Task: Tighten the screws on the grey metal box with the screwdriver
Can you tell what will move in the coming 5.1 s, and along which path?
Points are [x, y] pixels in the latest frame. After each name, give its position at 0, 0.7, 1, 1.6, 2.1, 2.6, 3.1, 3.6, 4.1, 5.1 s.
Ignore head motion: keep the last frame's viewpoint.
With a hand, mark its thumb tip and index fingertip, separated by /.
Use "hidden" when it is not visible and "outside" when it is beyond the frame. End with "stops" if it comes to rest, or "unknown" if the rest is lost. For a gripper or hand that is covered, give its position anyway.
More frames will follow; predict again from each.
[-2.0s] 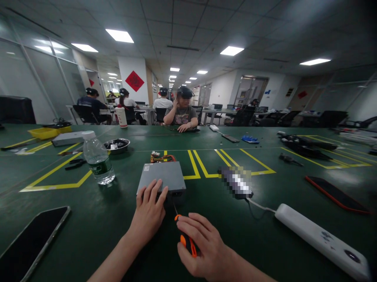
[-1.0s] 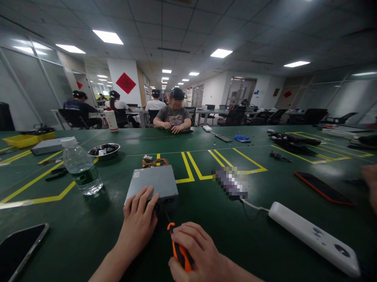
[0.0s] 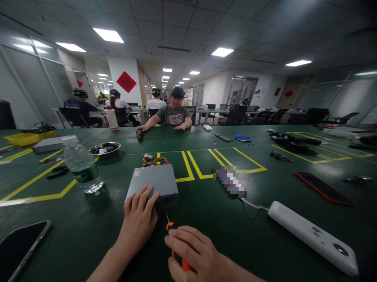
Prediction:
orange and black screwdriver: [173, 236] [173, 236] [174, 238] [172, 242] [170, 250] [186, 237] [185, 234] [187, 232] [187, 233] [191, 231]
left hand: [153, 207]/[158, 195] [155, 203]/[157, 193] [157, 203]/[157, 193] [158, 202]/[157, 194] [157, 203]/[157, 195] [155, 205]/[157, 194] [152, 207]/[157, 193] [159, 216]/[165, 192] [158, 226]/[159, 237] [141, 178]/[147, 167]
right hand: [175, 253]/[170, 262] [178, 256]/[170, 257] [178, 256]/[170, 254] [168, 268]/[167, 264] [174, 281]/[167, 280] [189, 259]/[183, 260] [187, 276]/[182, 255] [192, 261]/[185, 258] [191, 250]/[185, 251] [193, 246]/[190, 241]

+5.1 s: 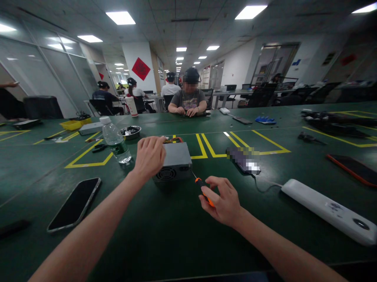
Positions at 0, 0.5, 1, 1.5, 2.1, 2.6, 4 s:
orange and black screwdriver: [201, 186] [200, 189] [200, 188] [198, 189] [189, 193] [185, 195] [184, 184]
left hand: [161, 148]/[165, 140] [176, 173]/[174, 159] [176, 171]/[173, 160] [175, 170]/[173, 160] stops
right hand: [203, 196]/[201, 191] [198, 197]/[200, 192] [199, 198]/[199, 192] [197, 198]/[197, 194] [192, 203]/[189, 201] [188, 206]/[180, 204] [186, 192]/[188, 186]

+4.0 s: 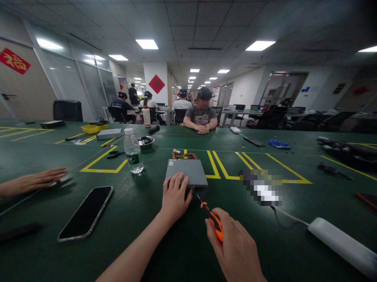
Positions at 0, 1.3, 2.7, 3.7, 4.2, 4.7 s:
orange and black screwdriver: [208, 211] [205, 219] [207, 216] [207, 215] [204, 217] [203, 219]
right hand: [211, 222]/[211, 213] [206, 237]/[203, 234] [205, 236]/[205, 224] [204, 234]/[205, 222] [205, 237]/[201, 230] [204, 238]/[198, 234]

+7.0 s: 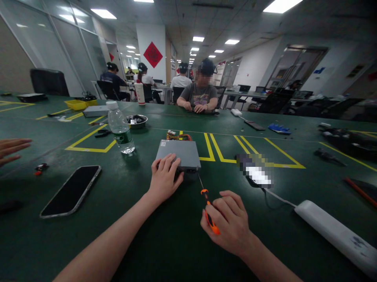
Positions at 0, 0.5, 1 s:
right hand: [206, 210]/[204, 211] [200, 210]/[196, 208] [205, 217]/[202, 208]

